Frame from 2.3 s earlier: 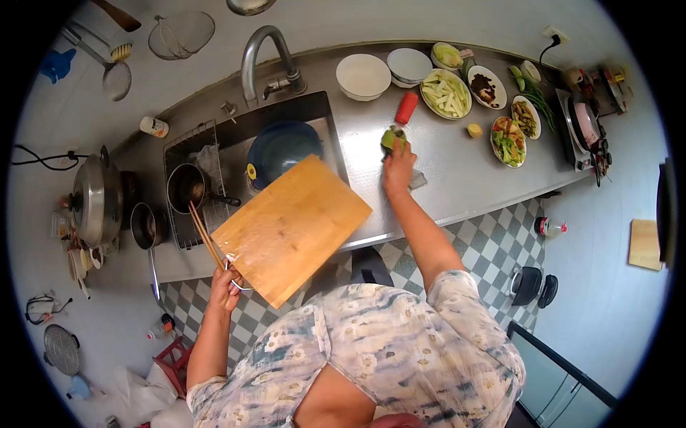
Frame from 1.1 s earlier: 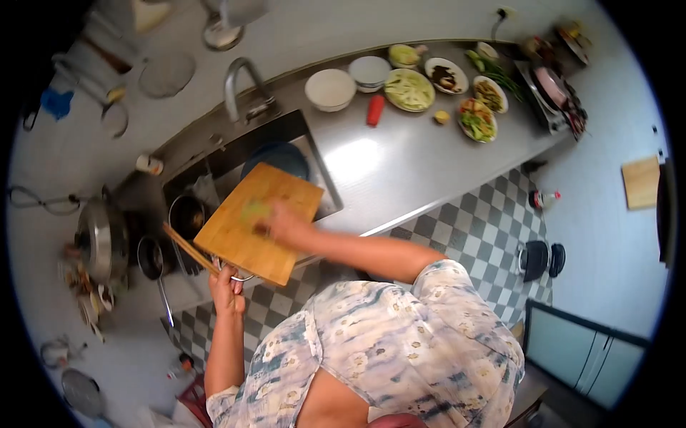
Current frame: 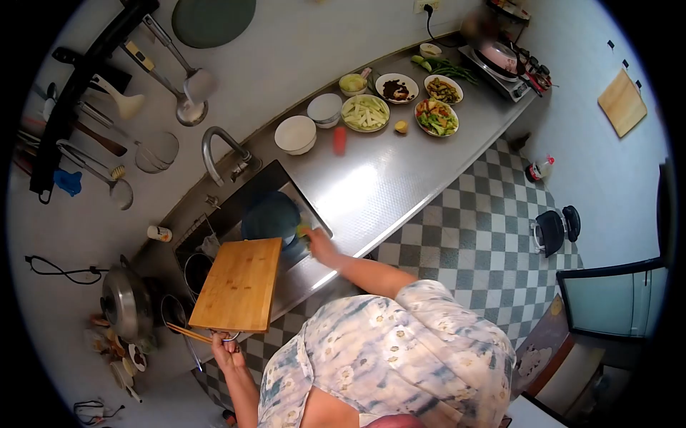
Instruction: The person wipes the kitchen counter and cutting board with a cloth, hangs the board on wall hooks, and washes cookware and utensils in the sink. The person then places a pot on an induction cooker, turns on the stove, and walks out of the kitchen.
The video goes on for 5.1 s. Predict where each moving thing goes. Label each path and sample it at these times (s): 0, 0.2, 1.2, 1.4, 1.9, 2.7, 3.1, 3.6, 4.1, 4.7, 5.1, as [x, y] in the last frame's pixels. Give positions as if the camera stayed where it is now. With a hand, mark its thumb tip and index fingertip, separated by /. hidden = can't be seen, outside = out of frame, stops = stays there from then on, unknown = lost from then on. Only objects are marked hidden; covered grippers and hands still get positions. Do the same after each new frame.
bamboo cutting board with metal handle: [238, 285] [232, 291] [427, 255] [545, 228] [594, 186] [605, 85] [603, 64] stops
pair of wooden chopsticks: [190, 333] [185, 340] [289, 245] [454, 172] [566, 128] [542, 78] [542, 76] [548, 75] [544, 84] [523, 107] [479, 149]
green and dark gray cloth: [304, 233] [292, 232] [339, 201] [354, 191] stops
left hand: [222, 333]/[216, 328] [218, 341]/[212, 336] [353, 297]/[348, 281] [495, 235]/[497, 219] [574, 159]/[574, 154] [564, 99]/[563, 97] [567, 94]/[565, 92] [572, 93]/[571, 90] [568, 98]/[565, 95] [549, 116]/[547, 113] [512, 143]/[510, 140]
right hand: [316, 237]/[309, 226] [306, 233]/[298, 221] [458, 211]/[461, 197] [537, 191]/[545, 169] [590, 181]/[590, 184] [618, 96]/[615, 99] [614, 73]/[611, 76] [613, 73]/[609, 76] [611, 73]/[608, 75] [588, 79]/[587, 76] [526, 133]/[523, 133]

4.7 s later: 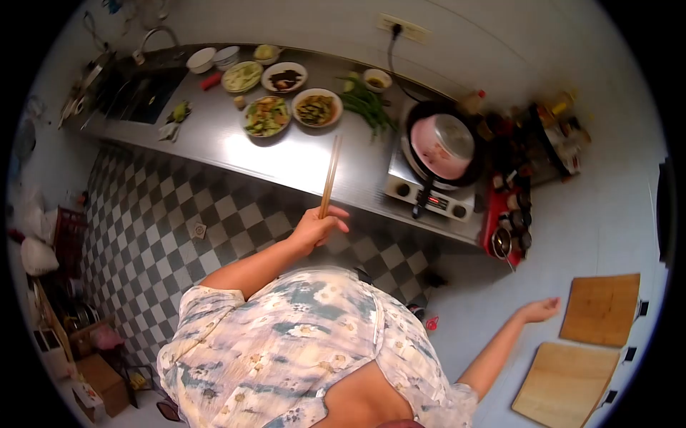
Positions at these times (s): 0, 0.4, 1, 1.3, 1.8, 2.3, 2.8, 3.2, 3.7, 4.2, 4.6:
pair of wooden chopsticks: [330, 178] [221, 151] [164, 138] [164, 120] [197, 95] [207, 91] stops
green and dark gray cloth: [180, 111] [180, 111] [180, 111] [180, 111] [180, 111] [180, 111] [171, 115] [181, 119] [140, 98] [112, 82] [116, 89]
steel saucepan with long silver handle: [103, 99] [103, 99] [103, 99] [103, 99] [103, 99] [103, 99] [103, 99] [102, 99] [93, 94] [113, 76] [116, 77]
left hand: [335, 219]/[344, 216] [228, 169]/[238, 169] [167, 148]/[177, 147] [139, 167]/[146, 165] [101, 166]/[105, 163] [95, 145]/[98, 142] [91, 123]/[90, 118] [91, 120]/[91, 120] [84, 117]/[86, 116] [94, 104]/[99, 101] [93, 103]/[100, 97]
right hand: [551, 300]/[556, 297] [300, 206]/[298, 202] [172, 147]/[173, 156] [166, 130]/[169, 136] [188, 106]/[193, 106] [199, 100]/[204, 98] [164, 120]/[170, 108] [178, 114]/[186, 111] [140, 80]/[145, 79] [112, 64]/[110, 66] [109, 91]/[108, 88]

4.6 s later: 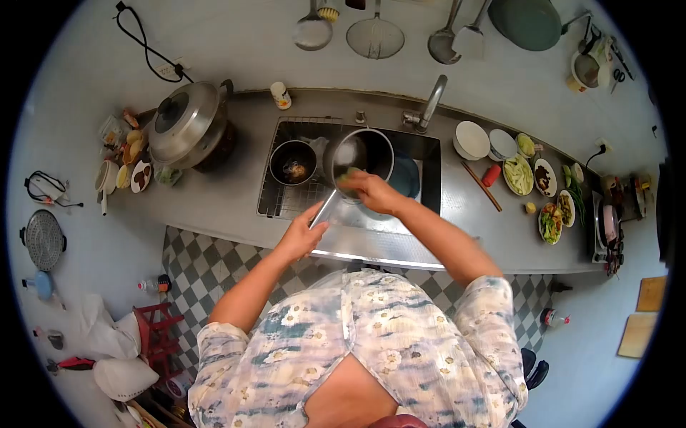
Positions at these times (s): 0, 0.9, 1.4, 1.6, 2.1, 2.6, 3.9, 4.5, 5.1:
green and dark gray cloth: [349, 180] [444, 227] [480, 247] [485, 251] [424, 195] [524, 259] [455, 242] [456, 247] [338, 233]
small light gray rag: [468, 250] [468, 250] [468, 250] [460, 248] [492, 250] [519, 252] [438, 251] hidden hidden
steel saucepan with long silver handle: [362, 159] [393, 165] [377, 161] [367, 168] [363, 173] [407, 178] [468, 197] [478, 198] [478, 197]
left hand: [329, 226]/[325, 203] [351, 223]/[357, 196] [353, 225]/[345, 204] [345, 233]/[336, 213] [347, 237]/[336, 220] [379, 231]/[373, 217] [445, 229]/[440, 222] [442, 211]/[448, 221] [237, 271]/[241, 265]
right hand: [357, 191]/[344, 184] [391, 174]/[381, 171] [495, 243]/[495, 241] [470, 240]/[491, 243] [440, 203]/[442, 191] [531, 260]/[534, 257] [449, 256]/[459, 238] [453, 262]/[467, 243] [339, 249]/[341, 227]

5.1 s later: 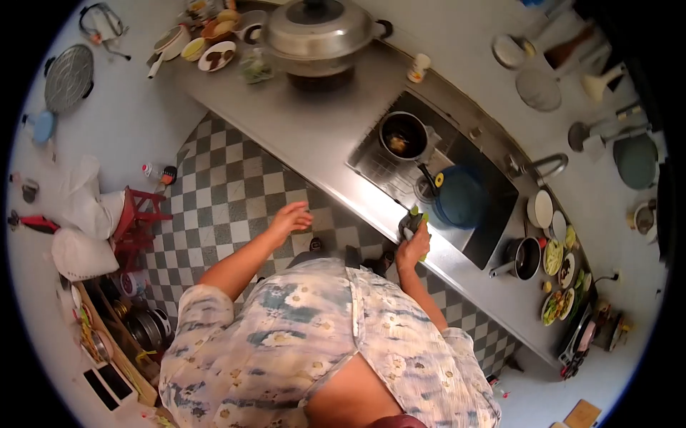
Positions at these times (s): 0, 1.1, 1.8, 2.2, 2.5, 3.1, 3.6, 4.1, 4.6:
green and dark gray cloth: [414, 224] [265, 101] [238, 107] [186, 83] [173, 68] [190, 69] [205, 82] [263, 101] [354, 124]
small light gray rag: hidden hidden hidden hidden hidden hidden hidden [244, 110] [308, 126]
left hand: [302, 211]/[306, 206] [204, 229]/[206, 226] [153, 198]/[156, 196] [145, 166]/[150, 166] [140, 160]/[144, 161] [129, 151]/[133, 151] [130, 157]/[134, 156] [152, 136]/[157, 134] [190, 120]/[195, 120]
right hand: [412, 241]/[428, 222] [267, 113]/[258, 104] [225, 120]/[218, 110] [179, 91]/[171, 86] [164, 76]/[161, 70] [179, 75]/[181, 68] [189, 89]/[192, 80] [237, 110]/[244, 99] [325, 117]/[338, 112]

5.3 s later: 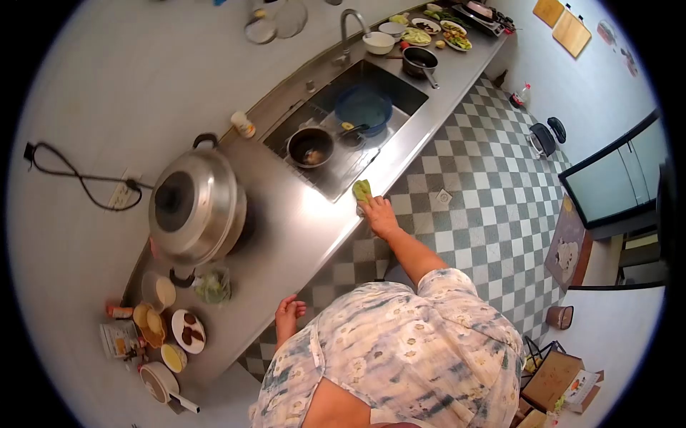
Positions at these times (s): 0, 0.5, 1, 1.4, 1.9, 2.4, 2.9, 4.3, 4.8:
green and dark gray cloth: [362, 192] [419, 129] [449, 106] [449, 70] stops
small light gray rag: [361, 211] [417, 141] [444, 107] [442, 79] [438, 76] [438, 76] [438, 76] hidden hidden
steel saucepan with long silver handle: [419, 62] [419, 62] [419, 62] [419, 62] [435, 42] [484, 33] [479, 21] [480, 5] [480, 10]
black wok with long handle: [477, 14] [477, 14] [477, 14] [477, 14] [477, 14] [477, 14] [477, 14] [497, 10] [505, 10]
upturned pink metal basin: [479, 10] [479, 10] [479, 10] [479, 10] [479, 10] [479, 10] [479, 10] [501, 7] [508, 6]
left hand: [293, 301]/[295, 296] [375, 208]/[375, 204] [403, 125]/[405, 123] [428, 78]/[421, 82] [464, 63]/[459, 62] [497, 43]/[493, 43] [495, 31]/[491, 31] [500, 14]/[498, 15] [500, 17]/[496, 18]
right hand: [370, 215]/[361, 203] [428, 143]/[421, 134] [448, 101]/[448, 100] [452, 70]/[453, 68] [512, 93]/[510, 92] [519, 50]/[517, 47] [512, 22]/[513, 24] [518, 19]/[517, 18] [524, 19]/[522, 18]

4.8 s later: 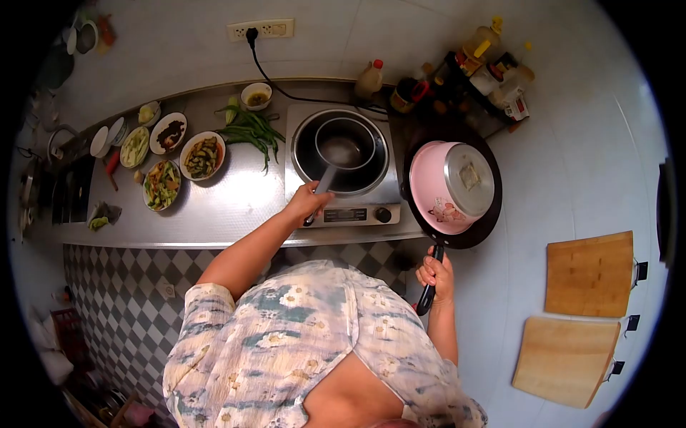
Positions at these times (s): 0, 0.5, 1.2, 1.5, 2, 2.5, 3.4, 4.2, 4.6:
black wok with long handle: [453, 187] [452, 186] [448, 180] [435, 172] [305, 156] [109, 220] [92, 231] [110, 239] [110, 239]
upturned pink metal basin: [452, 186] [450, 186] [447, 180] [435, 170] [317, 153] [123, 211] [101, 228] [108, 224] [114, 221]
left hand: [333, 196]/[329, 192] [339, 193]/[337, 194] [311, 226]/[313, 218] [310, 231]/[314, 224] [264, 257]/[269, 246] [177, 324]/[175, 314] [179, 351]/[176, 343] [227, 245]/[236, 241] [326, 189]/[328, 188]
right hand: [429, 257]/[430, 251] [432, 255]/[434, 249] [433, 254]/[434, 247] [430, 250]/[430, 242] [346, 254]/[343, 243] [163, 271]/[163, 263] [132, 253]/[133, 251] [301, 240]/[308, 227] [303, 225]/[312, 207]

